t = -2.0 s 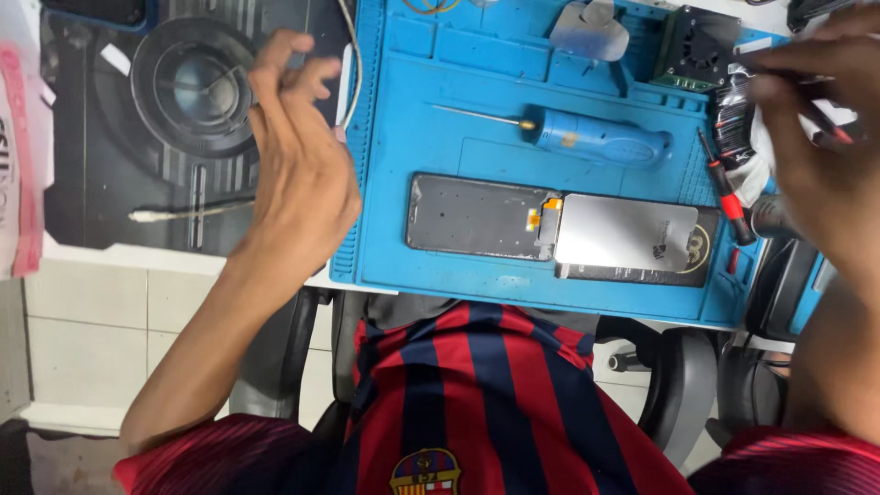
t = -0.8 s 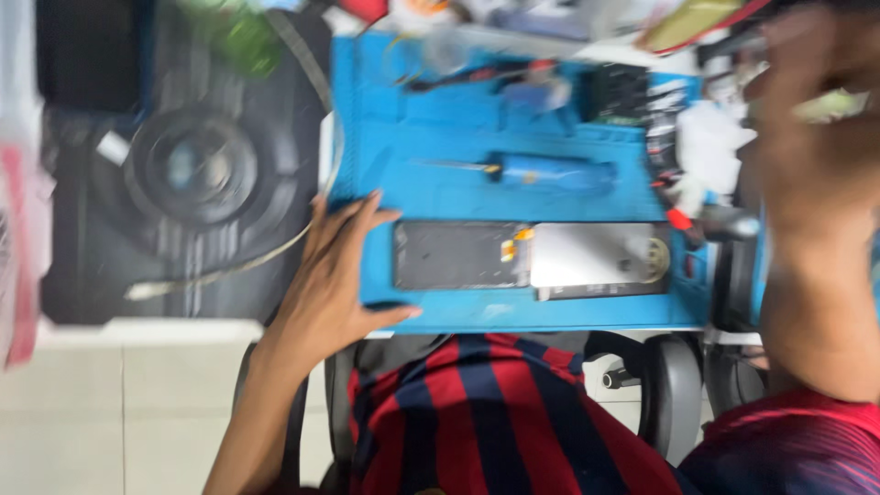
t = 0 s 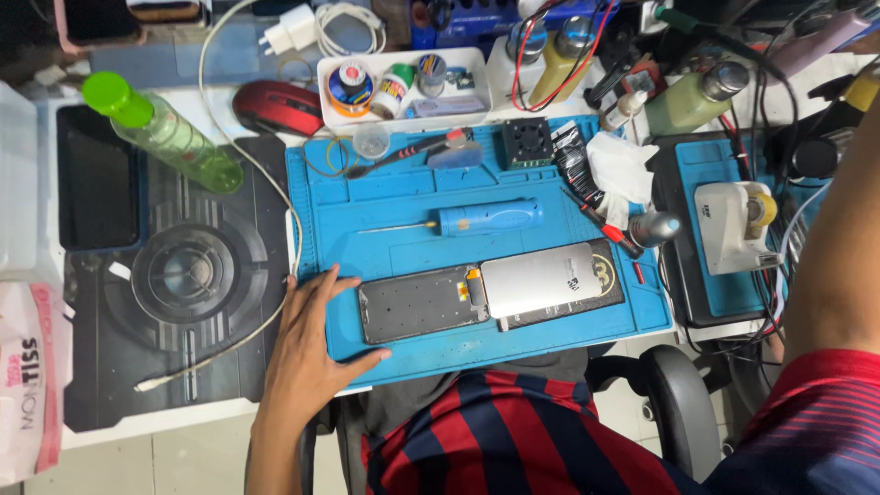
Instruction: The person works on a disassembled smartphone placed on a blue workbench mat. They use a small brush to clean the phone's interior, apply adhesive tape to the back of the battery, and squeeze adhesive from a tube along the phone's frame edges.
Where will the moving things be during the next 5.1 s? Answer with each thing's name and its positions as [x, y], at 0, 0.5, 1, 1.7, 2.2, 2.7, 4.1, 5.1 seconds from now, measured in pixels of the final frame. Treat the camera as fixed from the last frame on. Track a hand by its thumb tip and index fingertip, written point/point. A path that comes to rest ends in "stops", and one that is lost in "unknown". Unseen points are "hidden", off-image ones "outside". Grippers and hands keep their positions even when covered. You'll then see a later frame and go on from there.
small thin metal blade: hidden [377, 301] [370, 311] [376, 313] [371, 310] [371, 310] [373, 309] [331, 300]
left hand: [388, 354]/[333, 261] [379, 357]/[323, 276] [381, 347]/[327, 275] [383, 345]/[329, 275] [383, 346]/[330, 275] [383, 347]/[330, 275] [382, 345]/[330, 275] [375, 333]/[352, 297]
right hand: [712, 86]/[720, 74] [405, 299]/[396, 287] [395, 314]/[376, 302] [409, 313]/[380, 305] [393, 308]/[373, 299] [387, 307]/[374, 299] [390, 305]/[376, 297] [369, 323]/[360, 312]

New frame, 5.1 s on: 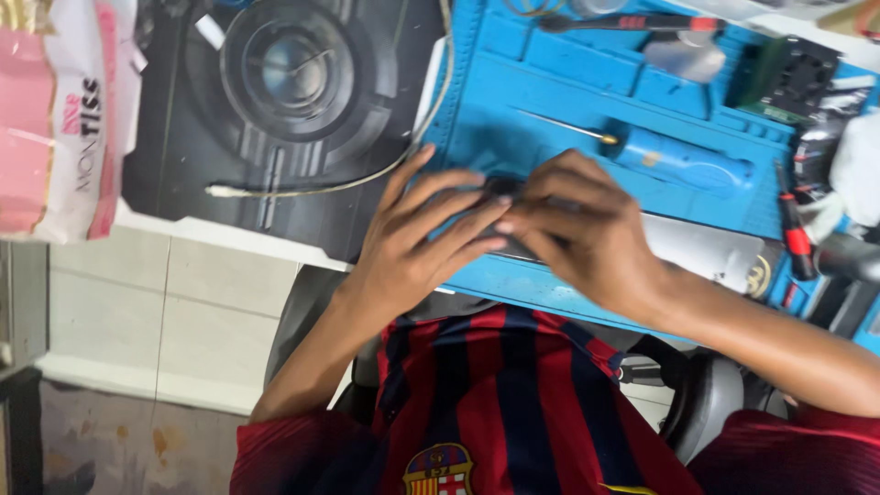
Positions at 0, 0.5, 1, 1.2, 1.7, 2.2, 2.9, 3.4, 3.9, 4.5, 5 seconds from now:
black and red toothbrush: [631, 22] [631, 22] [631, 22] [631, 22] [625, 36] [561, 236] [561, 218] [556, 207] [559, 187] [559, 200] [560, 198]
small thin metal blade: [478, 185] [465, 169] [452, 175] [447, 177] [447, 196] [447, 209] hidden hidden hidden hidden hidden
left hand: [502, 243]/[504, 193] [458, 191]/[456, 191] [432, 180]/[427, 169] [431, 164]/[422, 158] [374, 201]/[388, 180] [492, 256]/[441, 186] [493, 265]/[437, 182] [491, 267]/[432, 178] stops

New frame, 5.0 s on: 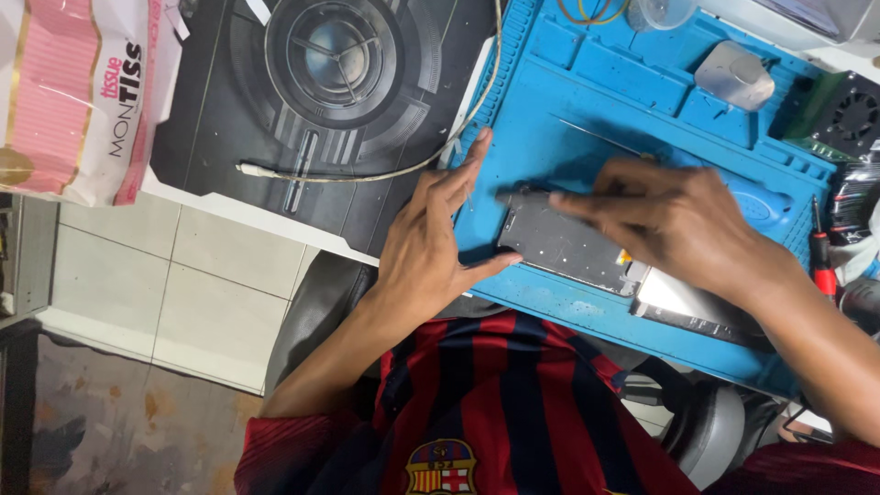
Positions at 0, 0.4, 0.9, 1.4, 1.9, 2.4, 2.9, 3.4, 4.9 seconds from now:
black and red toothbrush: [595, 201] [590, 198] [594, 201] [583, 224] [623, 162] [685, 98] stops
small thin metal blade: hidden hidden hidden hidden hidden [521, 202] [555, 208] [587, 214] [524, 207]
left hand: [521, 262]/[470, 166] [521, 264]/[471, 166] [520, 269]/[473, 165] [522, 265]/[475, 158] [519, 264]/[464, 168] [496, 227]/[516, 214] [579, 293]/[568, 219] [506, 291]/[515, 149] [513, 275]/[509, 138]
right hand: [587, 225]/[550, 212] [601, 222]/[564, 212] [589, 230]/[560, 214] [592, 229]/[559, 216] [618, 185]/[595, 170] [615, 220]/[615, 183] [557, 261]/[576, 261] [631, 195]/[641, 190] [533, 192]/[546, 178]

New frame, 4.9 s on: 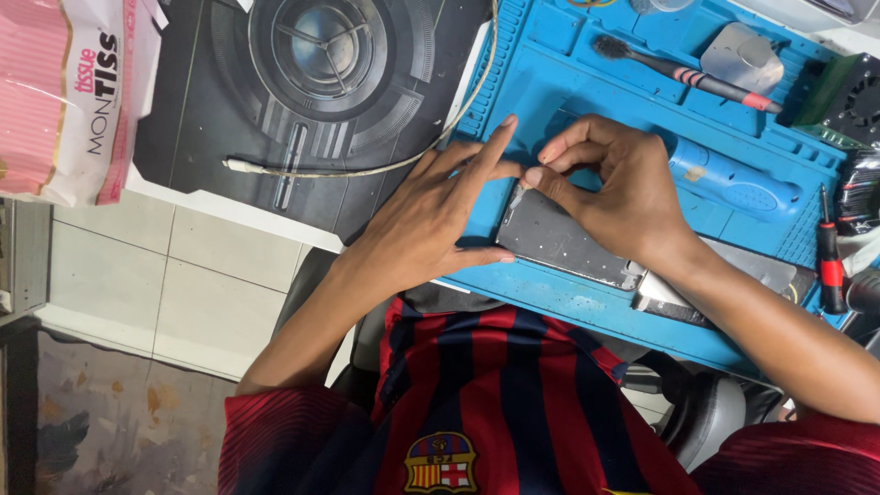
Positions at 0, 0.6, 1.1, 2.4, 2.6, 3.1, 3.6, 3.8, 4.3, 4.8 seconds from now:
small thin metal blade: [520, 194] [522, 194] [522, 196] [520, 194] [521, 195] [518, 195] [518, 195] [521, 193] [517, 197] [772, 207]
left hand: [509, 264]/[503, 121] [510, 265]/[503, 120] [508, 266]/[504, 121] [509, 266]/[504, 121] [508, 266]/[504, 121] [508, 264]/[503, 119] [507, 266]/[503, 120] [507, 266]/[502, 122] [508, 263]/[505, 121] [524, 261]/[529, 103]
right hand: [529, 179]/[543, 164] [533, 176]/[553, 158] [538, 173]/[552, 163] [535, 178]/[556, 168] [538, 174]/[557, 166] [532, 178]/[555, 164] [534, 177]/[553, 169] [537, 173]/[555, 165] [531, 180]/[553, 166] [842, 203]/[861, 214]

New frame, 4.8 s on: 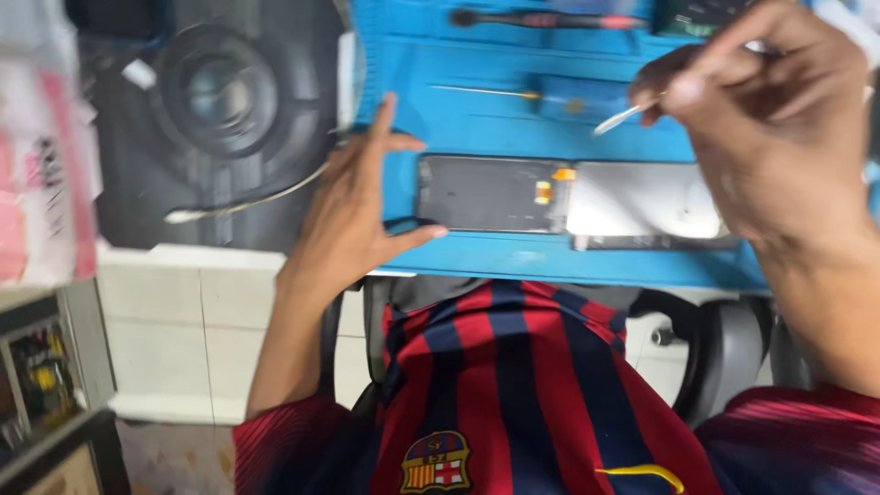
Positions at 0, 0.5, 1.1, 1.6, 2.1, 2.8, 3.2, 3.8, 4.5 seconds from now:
small thin metal blade: [622, 117] [802, 231] [734, 201] [728, 196] [710, 202] [717, 191] [705, 198] [707, 196] [716, 192]
left hand: [448, 237]/[384, 96] [654, 247]/[744, 150] [666, 236]/[780, 125] [680, 204]/[771, 125] [679, 203]/[772, 125] [664, 213]/[773, 125] [665, 209]/[771, 124] [672, 222]/[776, 120] [674, 208]/[776, 120]
right hand: [676, 92]/[700, 97] [841, 237]/[856, 251] [754, 208]/[771, 196] [739, 201]/[757, 193] [729, 235]/[731, 194] [726, 213]/[737, 199] [724, 226]/[726, 195] [726, 214]/[730, 199] [723, 213]/[734, 199]

